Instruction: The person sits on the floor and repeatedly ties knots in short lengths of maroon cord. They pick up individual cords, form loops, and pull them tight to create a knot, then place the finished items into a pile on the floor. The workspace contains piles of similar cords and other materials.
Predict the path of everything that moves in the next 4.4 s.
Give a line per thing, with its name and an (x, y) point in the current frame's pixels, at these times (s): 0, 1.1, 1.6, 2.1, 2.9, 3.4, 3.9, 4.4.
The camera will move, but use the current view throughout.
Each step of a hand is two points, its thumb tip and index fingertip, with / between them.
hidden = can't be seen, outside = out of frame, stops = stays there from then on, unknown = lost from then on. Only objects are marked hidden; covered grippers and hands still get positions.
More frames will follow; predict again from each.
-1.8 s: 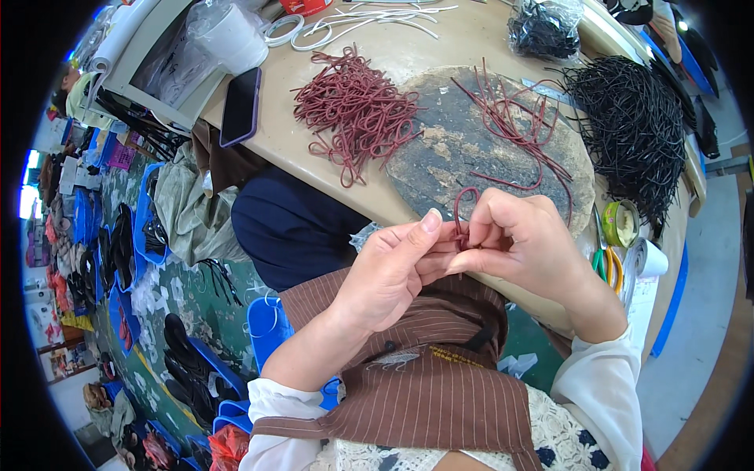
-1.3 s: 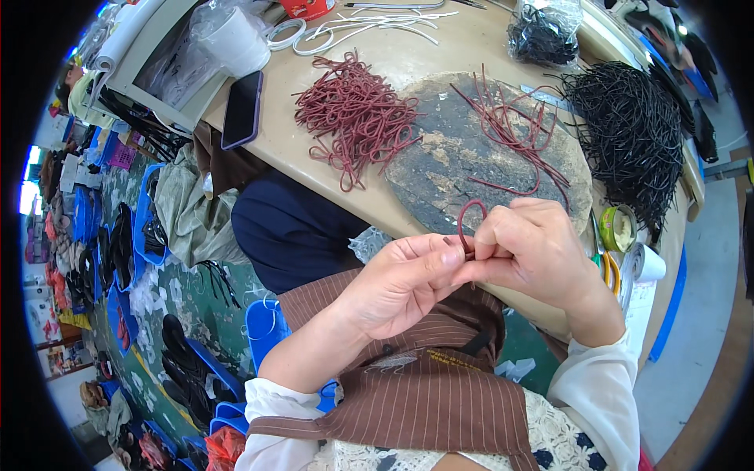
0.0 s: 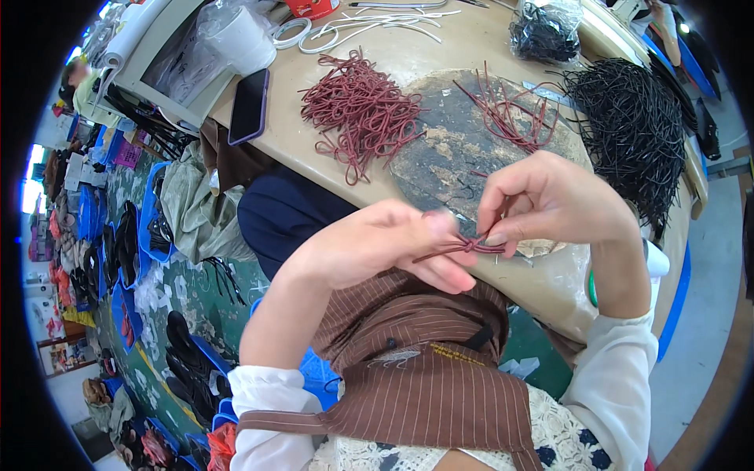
maroon cord: (470, 245) (496, 247) (485, 242) (478, 241) hidden hidden hidden hidden
maroon cord: (539, 180) (539, 180) (539, 180) (539, 180) (531, 185) (499, 248) (468, 184) (438, 190)
left hand: (450, 227)/(467, 248) (487, 241)/(489, 242) (474, 236)/(476, 237) (476, 241)/(477, 244) (392, 127)/(394, 101) (458, 244)/(469, 226) (455, 202)/(471, 205) (432, 174)/(438, 166)
right hand: (499, 241)/(492, 233) (538, 218)/(517, 229) (516, 230)/(496, 227) (501, 235)/(491, 229) (533, 191)/(535, 181) (520, 257)/(502, 245) (477, 179)/(470, 173) (430, 237)/(425, 192)

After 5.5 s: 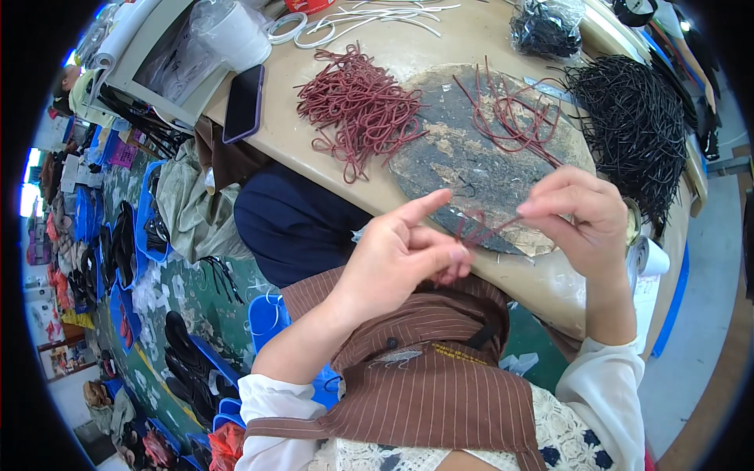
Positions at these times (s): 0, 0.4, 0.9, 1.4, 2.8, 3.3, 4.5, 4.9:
maroon cord: (471, 239) (458, 230) (452, 219) (460, 226) (474, 220) (487, 239) (477, 211) (483, 222)
left hand: (465, 253)/(452, 199) (457, 248)/(406, 160) (444, 227)/(452, 213) (447, 227)/(461, 224) (432, 194)/(447, 202) (479, 238)/(483, 237) (458, 231)/(462, 216) (452, 243)/(461, 231)
right hand: (520, 222)/(518, 208) (494, 256)/(492, 245) (456, 253)/(467, 247) (465, 246)/(484, 239) (485, 232)/(478, 232) (516, 189)/(499, 204) (479, 221)/(488, 182) (483, 231)/(483, 186)

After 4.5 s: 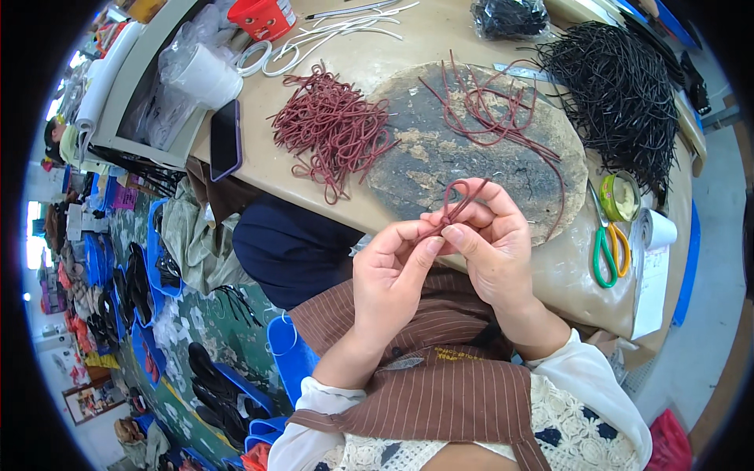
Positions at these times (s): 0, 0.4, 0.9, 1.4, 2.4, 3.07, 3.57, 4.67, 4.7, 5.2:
maroon cord: (445, 221) (448, 234) (443, 237) (454, 238) (465, 254) hidden hidden hidden hidden hidden
maroon cord: (471, 131) (471, 131) (471, 131) (471, 131) (471, 131) (467, 128) (478, 307) (443, 230) (445, 230) (417, 239)
left hand: (436, 241)/(438, 225) (430, 254)/(437, 241) (435, 240)/(440, 232) (448, 233)/(452, 238) (447, 246)/(453, 251) (431, 213)/(438, 189) (452, 318)/(469, 277) (434, 209)/(454, 203) (435, 209)/(454, 203) (394, 223)/(411, 215)
right hand: (454, 229)/(460, 186) (456, 239)/(455, 192) (467, 219)/(454, 222) (468, 222)/(461, 215) (485, 242)/(469, 232) (465, 150)/(471, 145) (483, 281)/(477, 298) (446, 193)/(446, 157) (447, 194)/(446, 156) (472, 250)/(458, 237)

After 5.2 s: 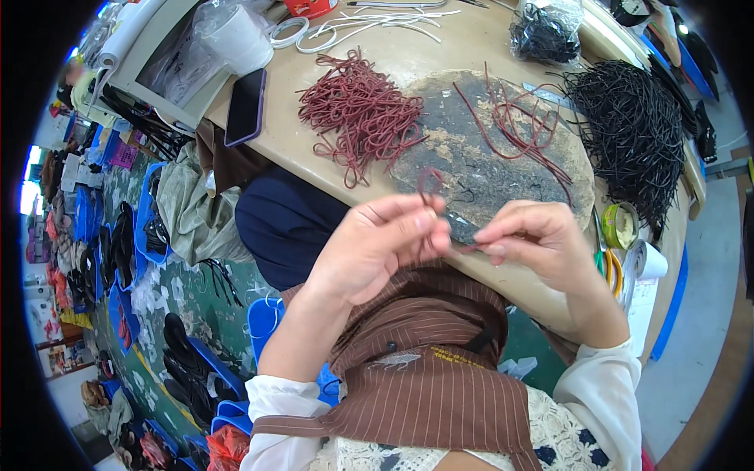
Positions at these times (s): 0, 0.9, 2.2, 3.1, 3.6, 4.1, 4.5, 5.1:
maroon cord: (445, 230) (499, 282) (456, 225) (468, 233) (465, 219) (465, 226) (478, 253) (473, 262)
left hand: (421, 212)/(437, 208) (487, 288)/(465, 198) (449, 230)/(458, 217) (443, 218)/(463, 221) (436, 204)/(450, 202) (419, 213)/(440, 216) (438, 232)/(462, 257) (435, 278)/(438, 283)
right hand: (490, 250)/(478, 236) (496, 230)/(497, 220) (465, 243)/(481, 235) (460, 243)/(484, 228) (477, 228)/(475, 231) (484, 228)/(479, 230) (500, 234)/(488, 226) (506, 248)/(505, 245)

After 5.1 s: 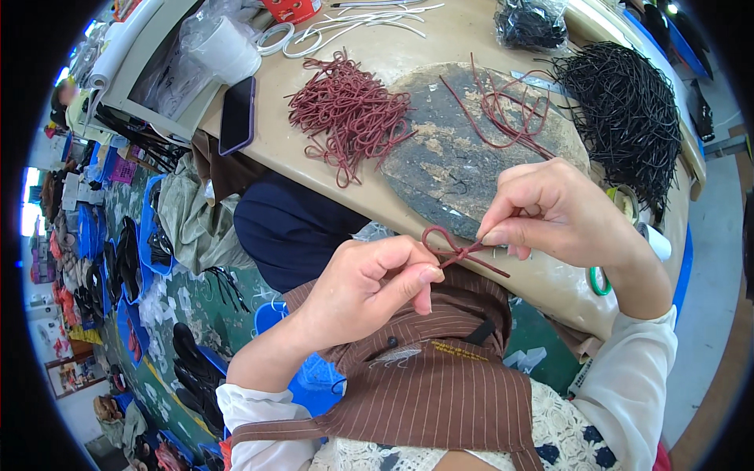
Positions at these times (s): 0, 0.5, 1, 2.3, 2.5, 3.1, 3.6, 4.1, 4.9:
maroon cord: (461, 253) (468, 271) (467, 233) (465, 221) (465, 221) (477, 209) hidden hidden hidden
maroon cord: (497, 147) (497, 147) (497, 147) (497, 147) (497, 147) (497, 147) (479, 119) (477, 216) (443, 178)
left hand: (428, 272)/(432, 276) (464, 262)/(471, 265) (459, 231)/(471, 227) (451, 216)/(456, 218) (446, 217)/(452, 219) (431, 205)/(447, 205) (359, 97)/(345, 82) (441, 228)/(461, 199) (435, 191)/(445, 179)
right hand: (497, 238)/(496, 235) (485, 251)/(489, 240) (537, 197)/(500, 192) (470, 225)/(486, 199) (474, 222)/(488, 196) (483, 217)/(489, 187) (483, 120)/(489, 109) (492, 237)/(487, 224) (455, 180)/(446, 172)

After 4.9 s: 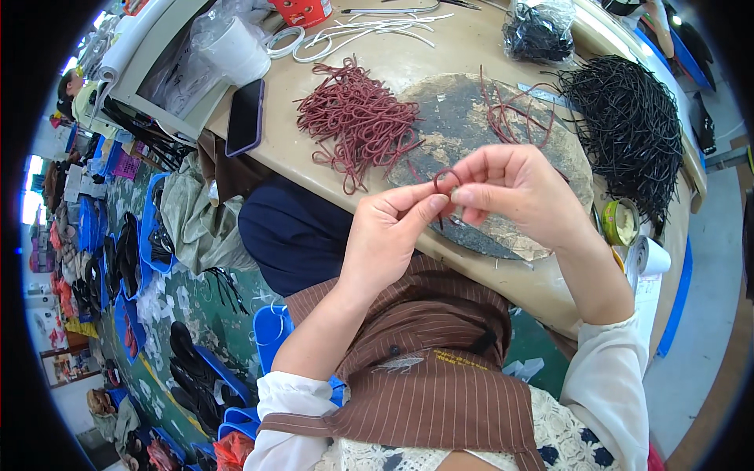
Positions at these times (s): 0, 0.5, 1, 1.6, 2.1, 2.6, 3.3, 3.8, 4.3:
maroon cord: (450, 188) (426, 182) (451, 232) (484, 290) (451, 233) (437, 229) (443, 231) (441, 222) (453, 269)
left hand: (442, 200)/(452, 189) (431, 193)/(443, 189) (447, 240)/(464, 240) (472, 304)/(455, 198) (453, 249)/(453, 216) (428, 227)/(444, 225) (428, 221)/(450, 219) (414, 211)/(425, 211) (423, 238)/(446, 253)
right hand: (462, 191)/(453, 183) (436, 207)/(438, 147) (477, 235)/(472, 224) (504, 245)/(498, 230) (486, 285)/(475, 267) (449, 253)/(461, 247) (450, 247)/(469, 220) (462, 237)/(463, 233) (484, 244)/(474, 238)

